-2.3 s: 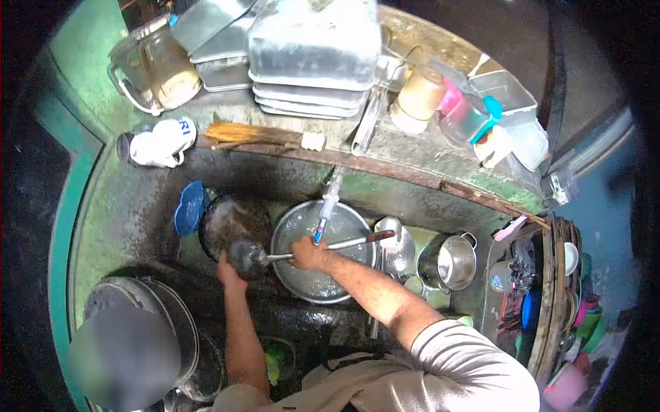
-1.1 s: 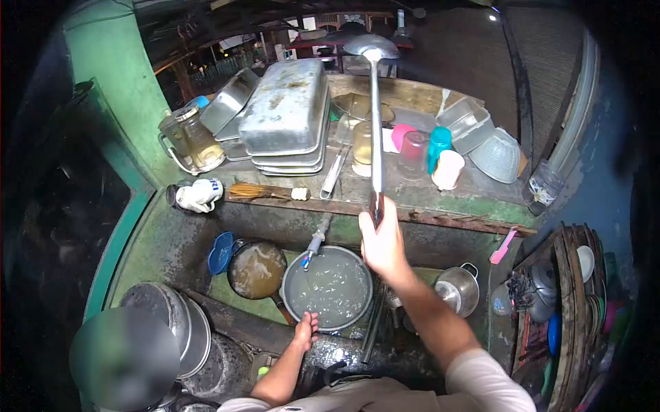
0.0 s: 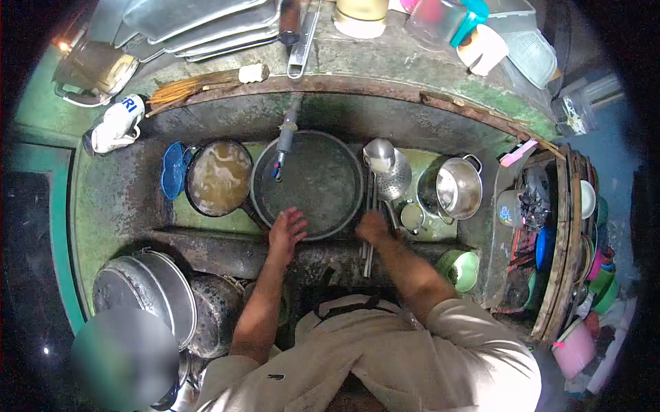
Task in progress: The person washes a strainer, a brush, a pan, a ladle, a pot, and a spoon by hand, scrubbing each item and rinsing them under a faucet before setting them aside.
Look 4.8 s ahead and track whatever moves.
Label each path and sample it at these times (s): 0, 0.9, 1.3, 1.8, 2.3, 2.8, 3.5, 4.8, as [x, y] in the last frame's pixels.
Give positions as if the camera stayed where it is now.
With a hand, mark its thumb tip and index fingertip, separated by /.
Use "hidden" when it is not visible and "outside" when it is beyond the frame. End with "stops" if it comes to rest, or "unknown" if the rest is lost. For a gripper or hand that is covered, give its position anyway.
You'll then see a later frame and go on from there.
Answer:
long steel spatula: [369, 218] [337, 215] [301, 195] [238, 204] [293, 202] [358, 210] [284, 187] outside
left hand: [282, 212]/[293, 209] [308, 190]/[310, 191] [269, 189]/[262, 171] [172, 220]/[154, 218] [234, 199]/[224, 189] [298, 171]/[310, 176] [218, 188]/[226, 192] [293, 234]/[288, 228]
right hand: [361, 227]/[367, 219] [374, 250]/[365, 229] [334, 203]/[343, 199] [285, 189]/[286, 185] [375, 203]/[386, 210] [431, 242]/[437, 235] [266, 204]/[274, 193] outside

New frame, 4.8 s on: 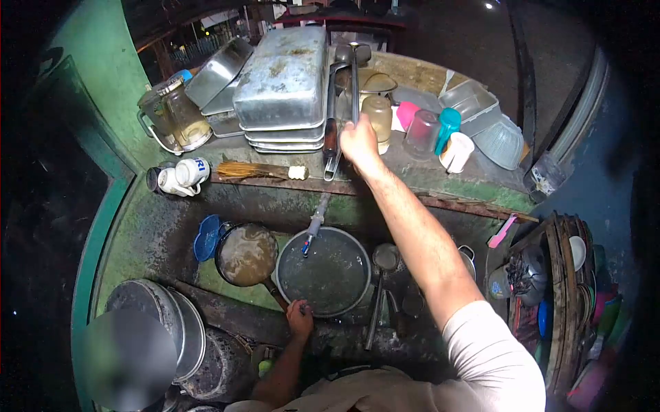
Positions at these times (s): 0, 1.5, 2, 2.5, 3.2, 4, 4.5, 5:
all-steel ladle: [377, 299] [358, 293] [343, 283] [252, 267] [353, 286] [358, 278] [312, 268] [356, 287]
left hand: [308, 306]/[304, 301] [319, 275]/[320, 274] [309, 273]/[305, 261] [213, 271]/[192, 263] [299, 275]/[293, 263] [305, 246]/[308, 249] [251, 259]/[254, 264] [290, 263]/[293, 263]
right hand: [348, 123]/[359, 116] [379, 316]/[381, 303] [372, 300]/[379, 296] [314, 267]/[317, 264] [416, 299]/[421, 303] [425, 294]/[424, 284] [296, 279]/[299, 275] [407, 292]/[421, 288]

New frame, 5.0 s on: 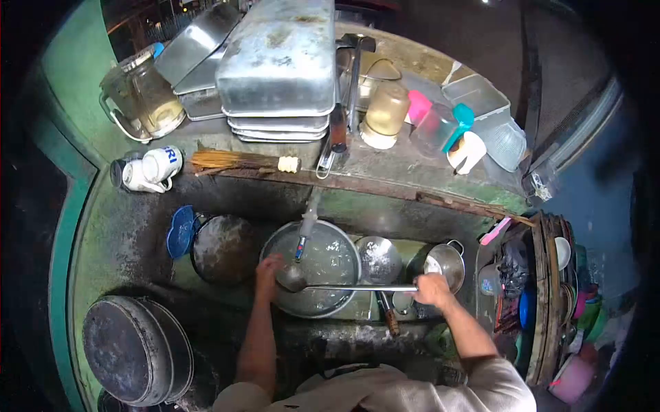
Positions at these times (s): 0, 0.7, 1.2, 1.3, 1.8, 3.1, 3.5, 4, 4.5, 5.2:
all-steel ladle: [349, 287] [437, 282] [469, 100] [421, 81] [354, 114] [344, 126] stops
perforated steel strainer: [378, 264] [378, 264] [378, 264] [378, 264] [378, 264] [327, 272] [346, 268] [322, 273] [209, 283] [311, 266]
left hand: [278, 264]/[280, 264] [318, 279]/[325, 277] [295, 294]/[300, 293] [291, 295]/[296, 293] [286, 288]/[292, 287] [303, 276]/[299, 271] [323, 280]/[308, 261] [306, 296]/[284, 279] [219, 308]/[200, 295] [292, 286]/[291, 275]
right hand: [406, 295]/[419, 290] [460, 348]/[464, 342] [458, 201]/[482, 160] [422, 156]/[439, 118] [355, 129]/[361, 120] [369, 320]/[371, 307] [377, 322]/[381, 316] [379, 296]/[381, 288] [302, 274]/[303, 264] [380, 303]/[377, 300]

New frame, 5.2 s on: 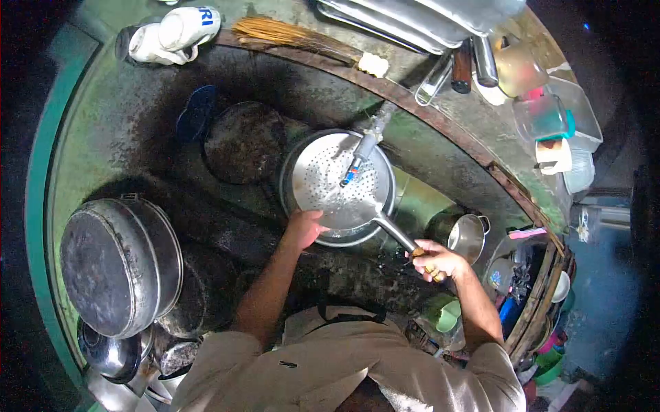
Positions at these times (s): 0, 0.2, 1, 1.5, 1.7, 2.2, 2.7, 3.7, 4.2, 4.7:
perforated steel strainer: [340, 185] [367, 190] [347, 189] [326, 191] [315, 188] [218, 193] [388, 205] hidden [574, 91] [486, 73]
left hand: [319, 208]/[319, 193] [321, 161]/[336, 171] [377, 195]/[382, 178] [276, 164]/[288, 164] [275, 193]/[273, 168] [188, 227]/[162, 192] [354, 186]/[353, 169] [302, 260]/[305, 252] unknown
right hand: [414, 263]/[410, 257] [434, 268]/[438, 252] [418, 262]/[419, 250] [403, 223]/[409, 216] [402, 193]/[406, 183] [329, 197]/[335, 189] [449, 287]/[455, 280] [602, 211]/[605, 195] unknown

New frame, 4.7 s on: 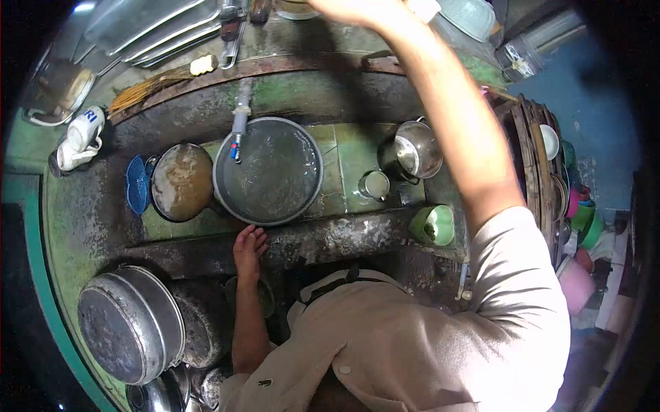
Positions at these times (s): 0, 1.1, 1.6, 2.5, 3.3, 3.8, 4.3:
steel pot with blackened bottom: [410, 151] [413, 136] [319, 164] [273, 170] [373, 153] [400, 178] [404, 178]

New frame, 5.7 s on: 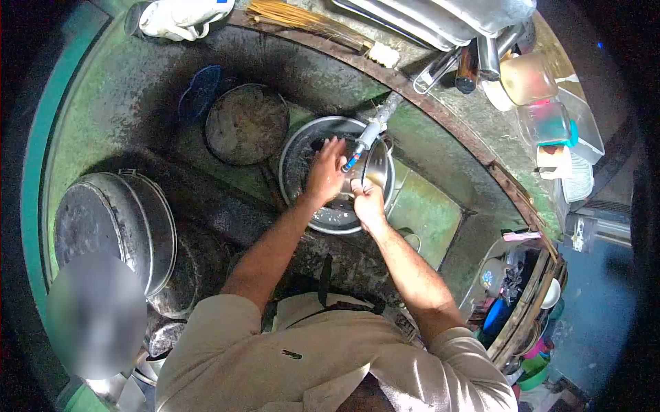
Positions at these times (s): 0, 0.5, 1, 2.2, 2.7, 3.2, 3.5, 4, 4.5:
steel pot with blackened bottom: [349, 175] [350, 191] [361, 201] [436, 243] [384, 339] outside outside outside [158, 394]
left hand: [345, 161]/[345, 142] [293, 173]/[305, 167] [338, 147]/[344, 157] [381, 275]/[382, 254] [294, 361]/[305, 333] outside outside outside outside/[143, 404]
right hand: [354, 180]/[352, 186] [396, 200]/[385, 197] [397, 199]/[392, 205] [439, 268]/[434, 274] [447, 351]/[432, 331] [227, 396]/[214, 391] outside [191, 411]/[190, 409] [196, 390]/[203, 387]

